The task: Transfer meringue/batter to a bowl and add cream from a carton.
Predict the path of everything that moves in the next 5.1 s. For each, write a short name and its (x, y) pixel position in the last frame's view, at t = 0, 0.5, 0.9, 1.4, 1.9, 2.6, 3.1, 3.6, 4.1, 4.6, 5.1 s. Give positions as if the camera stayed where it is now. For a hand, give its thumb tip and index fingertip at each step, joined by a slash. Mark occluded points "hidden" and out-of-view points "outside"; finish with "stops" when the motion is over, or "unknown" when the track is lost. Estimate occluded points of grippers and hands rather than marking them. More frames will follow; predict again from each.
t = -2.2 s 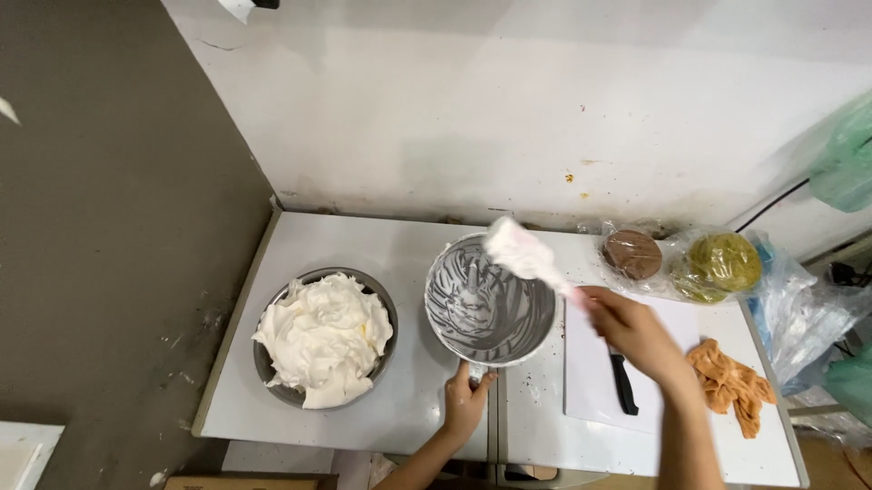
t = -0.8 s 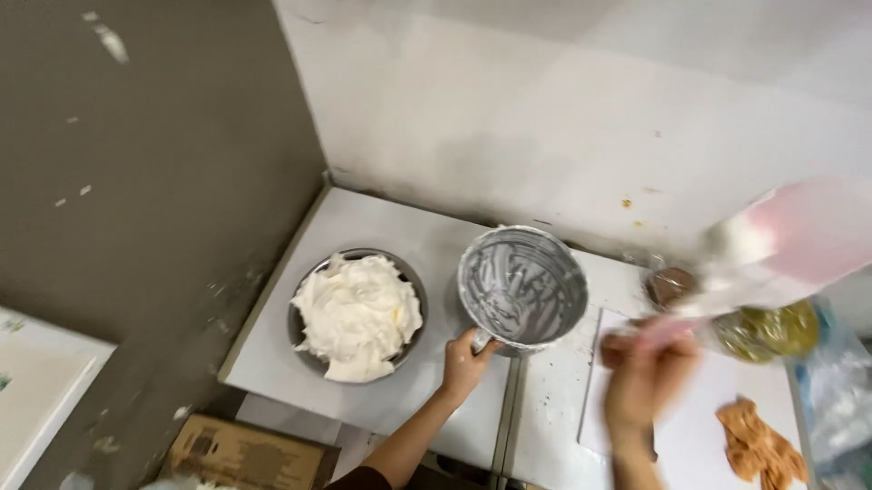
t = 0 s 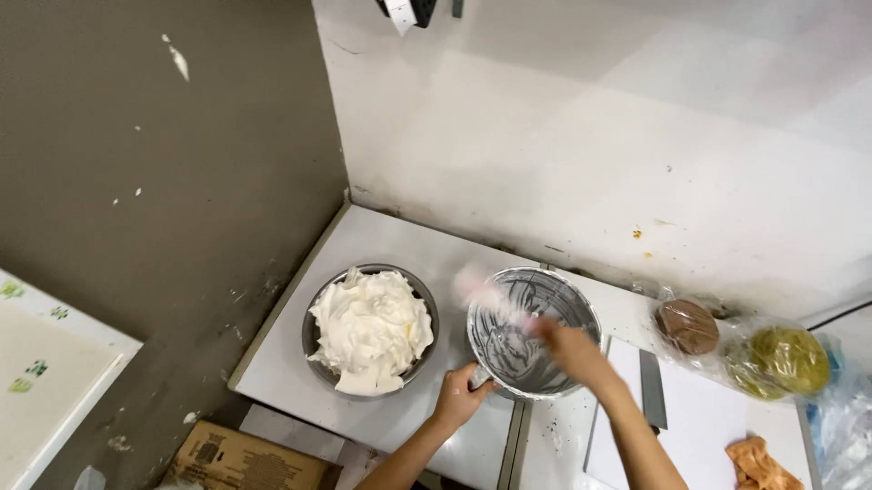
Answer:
steel mixer bowl with handle: (531, 335) (543, 313) (530, 328) (536, 322) (538, 308) (531, 314) (529, 315) (536, 304) (516, 308) (504, 307) (504, 307)
pink silicone spatula: (501, 304) (518, 329) (543, 280) (527, 276) (545, 396) (598, 299) (556, 268) (440, 360) (567, 273) (434, 332) (413, 370)
left hand: (499, 382)/(490, 377) (515, 368)/(503, 365) (503, 378)/(495, 371) (500, 368)/(488, 365) (515, 380)/(510, 376) (552, 412)/(547, 393) (525, 408)/(522, 405) (488, 369)/(487, 374) (493, 387)/(482, 350) (276, 399)/(315, 382) (300, 402)/(352, 386)
right hand: (548, 338)/(544, 329) (520, 382)/(511, 371) (570, 334)/(569, 306) (577, 316)/(563, 295) (611, 443)/(590, 412) (648, 310)/(635, 304) (600, 322)/(582, 322) (454, 375)/(455, 363) (582, 330)/(578, 310) (464, 369)/(459, 348) (431, 392)/(424, 379)

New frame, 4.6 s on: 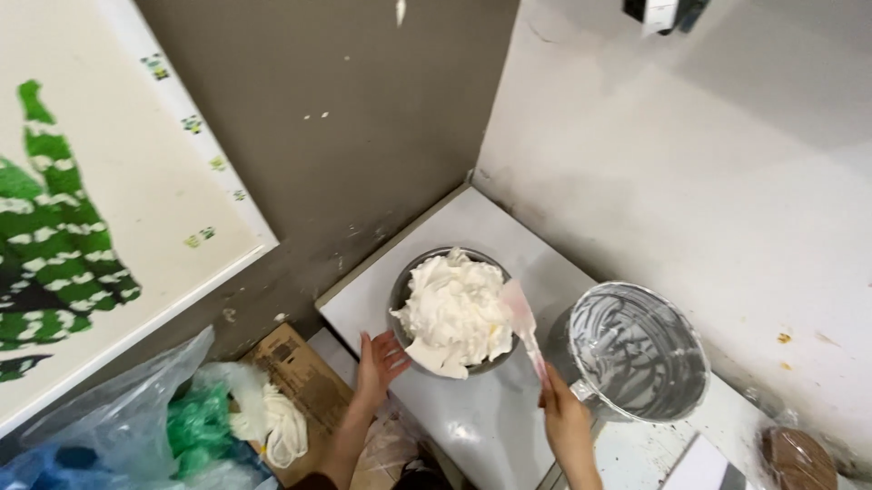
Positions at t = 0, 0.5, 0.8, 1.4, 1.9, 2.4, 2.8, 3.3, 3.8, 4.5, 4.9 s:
metal bowl of whipped meringue: (455, 312) (455, 312) (455, 312) (478, 302) (473, 311) stops
pink silicone spatula: (529, 338) (492, 363) (521, 337) (486, 332) (518, 353) (529, 338) (553, 391) (493, 367) (512, 375) (524, 374) (547, 399)
left hand: (364, 330)/(396, 331) (386, 343)/(430, 351) (391, 344)/(436, 351) (391, 335)/(437, 343) (389, 348)/(428, 357) (409, 339)/(424, 341) (447, 379)/(443, 370) (403, 357)/(427, 359) (377, 336)/(412, 341) (364, 330)/(407, 332) (345, 316)/(391, 308)
right hand: (546, 387)/(547, 364) (504, 392)/(499, 376) (530, 366)/(516, 349) (491, 397)/(493, 365) (564, 412)/(550, 370) (557, 390)/(556, 373) (556, 444)/(554, 422) (498, 421)/(502, 388) (552, 422)/(541, 392) (555, 427)/(547, 393) (551, 449)/(555, 434)

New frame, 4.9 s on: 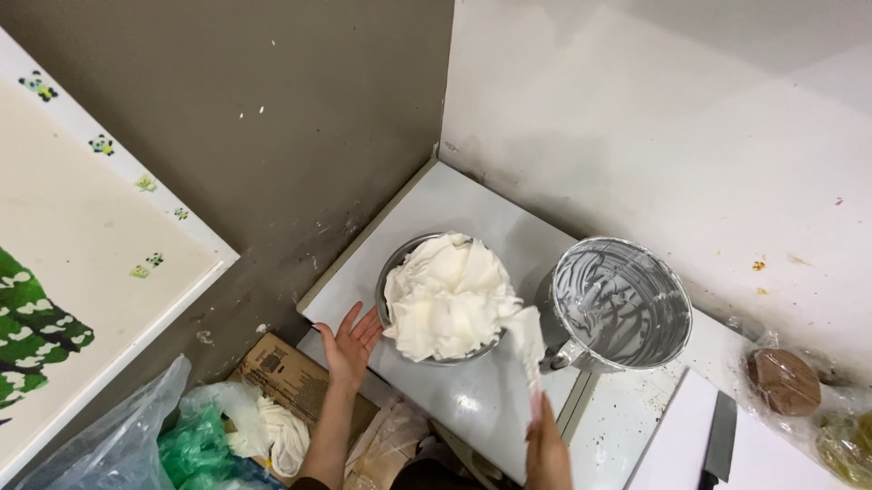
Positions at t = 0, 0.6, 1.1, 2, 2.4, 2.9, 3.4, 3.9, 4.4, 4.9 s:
metal bowl of whipped meringue: (446, 298) (439, 299) (424, 294) (424, 294) (424, 294) (424, 294) (427, 293) (428, 298) (432, 308) (421, 299)
pink silicone spatula: (531, 365) (455, 302) (553, 343) (417, 294) (438, 310) (437, 276) (480, 326) (470, 335) (489, 345) (412, 322)
left hand: (313, 324)/(362, 305) (317, 322)/(359, 306) (320, 344)/(361, 323) (352, 356)/(389, 339) (332, 361)/(374, 341) (331, 355)/(376, 338) (339, 353)/(376, 335) (327, 349)/(362, 331) (340, 361)/(382, 352) (302, 360)/(350, 332)
right hand: (541, 412)/(544, 396) (467, 365)/(472, 330) (591, 402)/(585, 379) (452, 331)/(440, 306) (503, 329)/(459, 309) (492, 297)/(462, 278) (496, 366)/(493, 339) (479, 378)/(474, 348) (511, 405)/(506, 375) (463, 359)/(443, 333)

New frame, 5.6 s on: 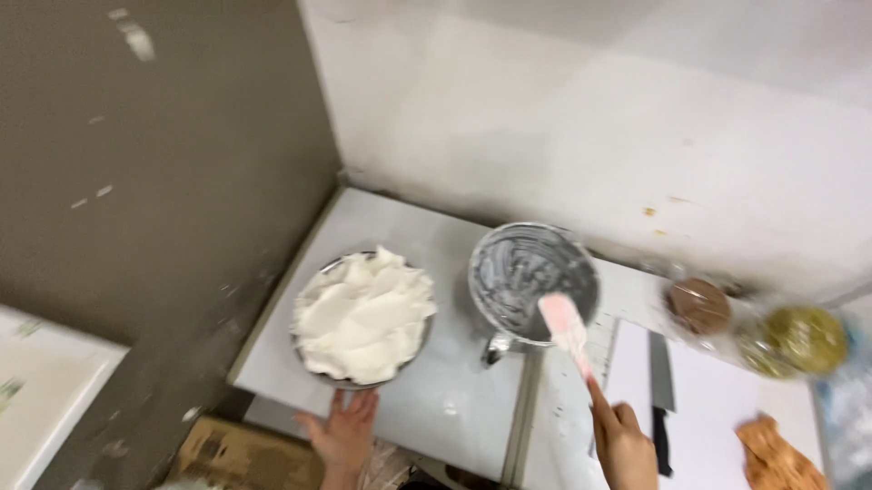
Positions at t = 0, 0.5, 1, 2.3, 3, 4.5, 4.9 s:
steel mixer bowl with handle: (533, 284) (536, 278) (572, 341) (516, 297) (614, 317) (677, 353) (641, 306)
pink silicone spatula: (575, 346) (571, 317) (620, 349) (591, 297) (696, 389) (700, 449) outside
left hand: (294, 408)/(347, 383) (508, 352)/(478, 324) (514, 393)/(511, 395) (497, 348)/(479, 337) (562, 371)/(549, 360) (615, 403)/(605, 391) (598, 359)/(565, 331)
right hand: (594, 412)/(594, 380) (618, 359)/(606, 353) (670, 369)/(660, 357) (595, 365)/(587, 347) (713, 451)/(708, 421) (752, 466)/(728, 467) outside

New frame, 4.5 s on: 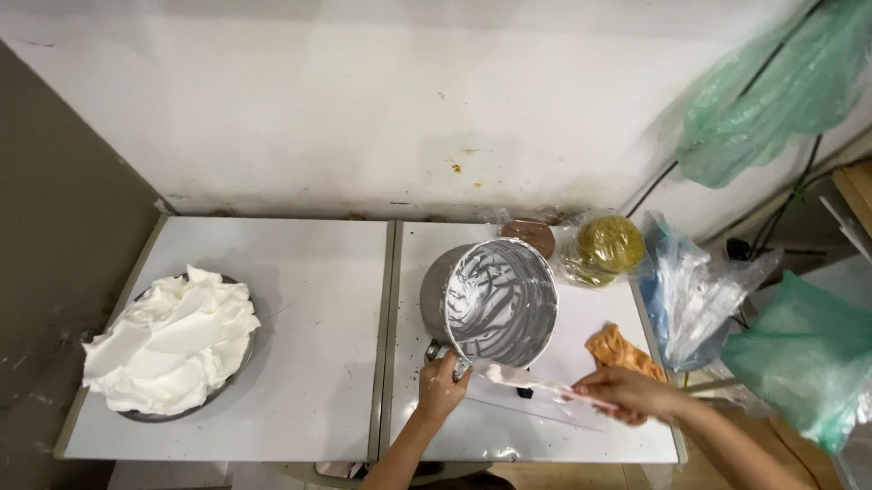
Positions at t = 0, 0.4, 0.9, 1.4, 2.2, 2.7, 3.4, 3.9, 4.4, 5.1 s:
steel mixer bowl with handle: (490, 302) (460, 264) (446, 254) stops
metal bowl of whipped meringue: (172, 344) (172, 344) (172, 344) (175, 343) (193, 366) (237, 414) (481, 455) (573, 374) (562, 353) (559, 332)
pink silicone spatula: (545, 387) (553, 165) (230, 293) (274, 306) (302, 321) (352, 356) (649, 471) (734, 348) (687, 294) (648, 333)
left hand: (474, 364)/(461, 355) (449, 326)/(421, 307) (298, 439)/(292, 430) (25, 401)/(96, 371) (32, 374)/(126, 351) (85, 409)/(169, 418) (375, 377)/(405, 393) (487, 332)/(504, 353) (479, 336)/(488, 342) (377, 477)/(350, 452)
right hand: (583, 390)/(571, 397) (551, 239)/(562, 219) (281, 326)/(283, 328) (291, 334)/(277, 350) (318, 356)/(301, 369) (350, 397)/(334, 411) outside/(586, 486) (692, 384)/(671, 386) (668, 330)/(644, 330) (669, 367)/(654, 348)

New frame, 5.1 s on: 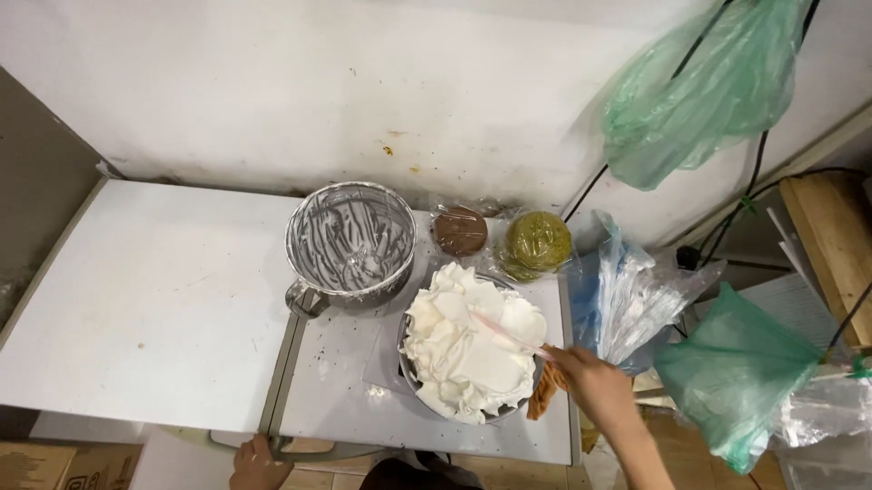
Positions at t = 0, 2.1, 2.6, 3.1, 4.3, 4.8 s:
pink silicone spatula: (515, 339) (75, 489) stops
white chest freezer lid: (163, 299) (57, 131) stops
red-topped cream carton: hidden (122, 380) (134, 349) (58, 359) outside outside
left hand: (290, 460)/(266, 436) (109, 395)/(60, 352) unknown

